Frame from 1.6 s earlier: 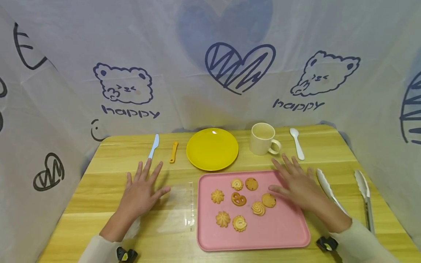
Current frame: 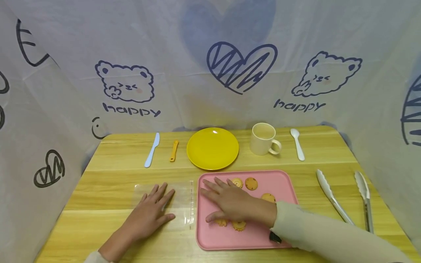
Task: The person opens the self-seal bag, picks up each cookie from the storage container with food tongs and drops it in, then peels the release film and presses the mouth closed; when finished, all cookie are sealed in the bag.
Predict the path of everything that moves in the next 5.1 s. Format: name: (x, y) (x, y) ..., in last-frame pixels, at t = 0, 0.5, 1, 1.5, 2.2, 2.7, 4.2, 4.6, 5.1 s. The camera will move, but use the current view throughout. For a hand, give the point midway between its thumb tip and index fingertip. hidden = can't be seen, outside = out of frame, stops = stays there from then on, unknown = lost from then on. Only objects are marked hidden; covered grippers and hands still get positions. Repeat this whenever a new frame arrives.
clear plastic self-seal bag: (166, 206) (168, 202) (168, 201) (169, 202) (168, 202) (168, 200) (168, 195) stops
left hand: (176, 198) (179, 195) (176, 194) (161, 198) (164, 195) (162, 194) (153, 186) stops
right hand: (201, 199) (193, 207) stops

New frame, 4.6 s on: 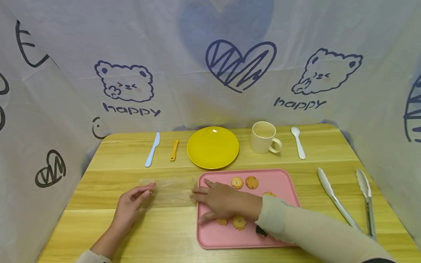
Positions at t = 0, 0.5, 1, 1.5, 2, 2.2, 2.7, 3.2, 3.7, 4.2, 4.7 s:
white-tipped food tongs: (357, 209) (357, 209) (357, 209) (357, 209) (357, 209) (357, 209) (357, 209) (354, 209) (354, 208) (353, 208) (346, 200)
right hand: (193, 204) (203, 200) (224, 201) (250, 194) (284, 187) (300, 185) (341, 191) (349, 197) (348, 197) (348, 196) (339, 189)

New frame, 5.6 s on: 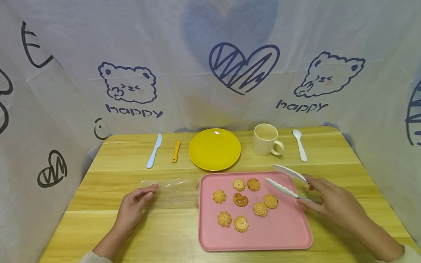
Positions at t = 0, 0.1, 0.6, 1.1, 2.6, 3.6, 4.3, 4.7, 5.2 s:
white-tipped food tongs: (307, 193) (304, 193) (295, 187) (289, 185) (255, 181) (209, 186) (197, 191) (197, 191) (204, 189)
darker round chip cookie: (253, 185) (253, 185) (253, 185) (254, 184) (221, 186) (179, 193) (167, 198) stops
right hand: (294, 185) (290, 186) (277, 182) (272, 182) (241, 180) (200, 185) (189, 189) (189, 190) (196, 188)

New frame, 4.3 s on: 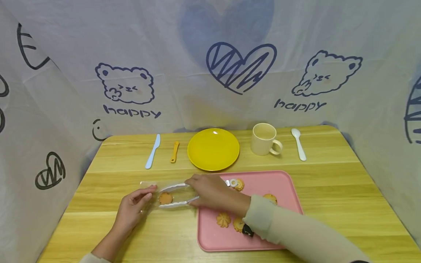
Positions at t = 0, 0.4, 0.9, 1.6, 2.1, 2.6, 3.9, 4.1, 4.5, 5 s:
white-tipped food tongs: (195, 191) (195, 191) (202, 190) (222, 188) (242, 190) (265, 197) (312, 205) stops
right hand: (187, 190) (188, 190) (195, 188) (211, 186) (231, 187) (252, 194) (294, 200) stops

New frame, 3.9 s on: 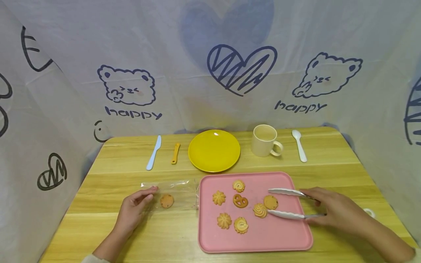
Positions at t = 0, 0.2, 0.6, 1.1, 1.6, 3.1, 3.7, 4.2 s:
white-tipped food tongs: (313, 206) (312, 205) (313, 204) (313, 203) (309, 198) (236, 183) (214, 185) (200, 190)
lighter round chip cookie: (270, 202) (270, 202) (271, 201) (270, 200) (267, 194) (202, 189) (184, 193) (169, 198)
right hand: (295, 201) (294, 200) (293, 199) (294, 199) (291, 194) (226, 181) (206, 184) (192, 189)

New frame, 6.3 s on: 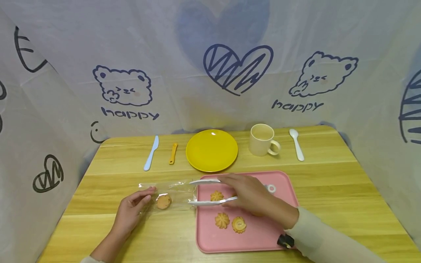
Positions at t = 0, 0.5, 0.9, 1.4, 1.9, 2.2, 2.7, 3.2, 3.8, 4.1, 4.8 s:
white-tipped food tongs: (228, 191) (247, 196) (261, 200) (285, 207) (299, 213) (299, 213) (300, 212) (295, 206) (268, 197) (251, 192) (224, 187)
ridged swirl butter cookie: (257, 209) (257, 209) (257, 209) (257, 209) (257, 209) (257, 209) (257, 208) (253, 201) (229, 195) (215, 193) (190, 193)
right hand: (217, 187) (236, 191) (248, 196) (270, 203) (281, 208) (281, 208) (281, 208) (277, 202) (252, 193) (238, 189) (210, 187)

